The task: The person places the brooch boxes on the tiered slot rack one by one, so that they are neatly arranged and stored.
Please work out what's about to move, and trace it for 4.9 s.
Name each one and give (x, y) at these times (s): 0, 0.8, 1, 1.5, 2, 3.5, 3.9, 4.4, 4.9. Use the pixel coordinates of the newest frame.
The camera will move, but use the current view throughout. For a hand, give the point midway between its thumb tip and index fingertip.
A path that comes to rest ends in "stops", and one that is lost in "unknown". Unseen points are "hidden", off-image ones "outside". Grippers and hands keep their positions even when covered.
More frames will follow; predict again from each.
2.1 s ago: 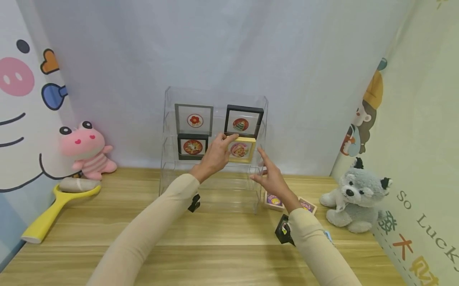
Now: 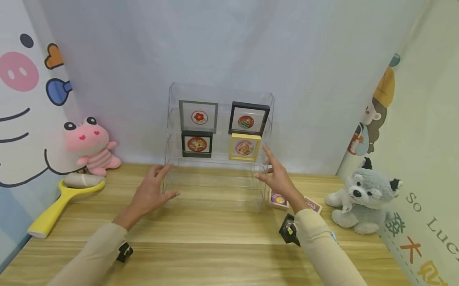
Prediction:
cream box with purple brooch: (279, 199) (279, 199) (279, 199) (278, 198) (278, 199) (278, 195) (282, 195) (282, 188) (263, 179)
right hand: (255, 159) (270, 165) (272, 173) (272, 192) (272, 196) (273, 192) (278, 192) (278, 186) (260, 177)

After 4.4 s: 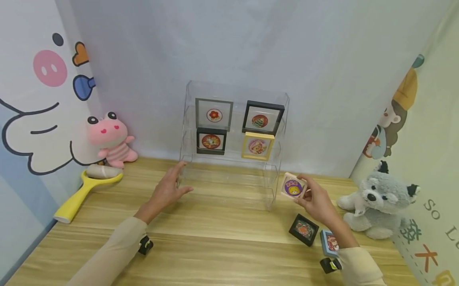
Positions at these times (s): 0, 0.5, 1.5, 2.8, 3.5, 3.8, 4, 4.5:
cream box with purple brooch: (293, 188) (274, 178) (234, 167) (212, 168) stops
right hand: (289, 185) (272, 176) (233, 166) (216, 166) (227, 166) (246, 169) (262, 172) (293, 195)

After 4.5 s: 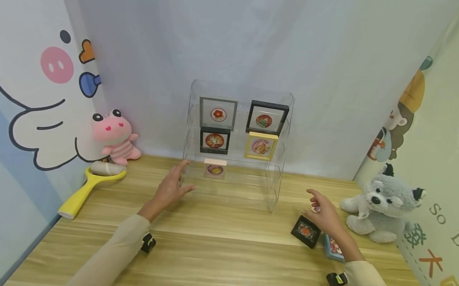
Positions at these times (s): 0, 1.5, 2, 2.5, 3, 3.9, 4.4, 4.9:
small black brooch box: (306, 231) (301, 221) (299, 219) (300, 218) (298, 189) (256, 164) (252, 170) (253, 171)
right hand: (296, 196) (293, 217) (293, 215) (297, 211) (296, 186) (256, 160) (252, 165) (255, 166)

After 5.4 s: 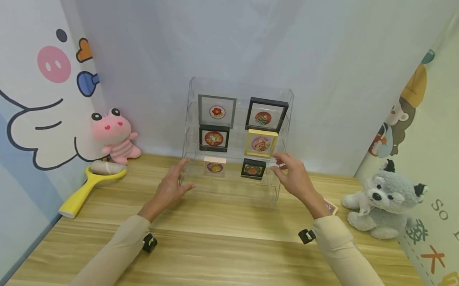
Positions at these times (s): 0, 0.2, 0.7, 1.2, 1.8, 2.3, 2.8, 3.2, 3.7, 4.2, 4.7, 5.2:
cream box with purple brooch: (329, 208) (328, 208) (325, 207) (322, 206) (319, 205) (315, 202) (315, 201) (314, 202) (314, 200) (313, 196) (298, 181) (255, 184)
right hand: (267, 161) (281, 164) (305, 190) (314, 200) (310, 200) (308, 201) (309, 197) (307, 199) (307, 197) (309, 192) (295, 179) (255, 182)

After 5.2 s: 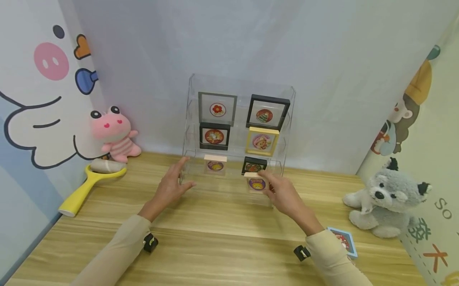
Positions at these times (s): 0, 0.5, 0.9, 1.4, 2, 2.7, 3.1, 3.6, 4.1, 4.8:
cream box with purple brooch: (256, 183) (246, 189) (250, 193) stops
blue brooch box: (343, 241) (343, 241) (343, 241) (343, 241) (340, 242) (328, 227) (309, 215) (252, 186) (211, 183) (209, 187)
right hand: (256, 180) (248, 183) (253, 185) (301, 200) (325, 229) (315, 219) (303, 206) (250, 180) (211, 177) (212, 182)

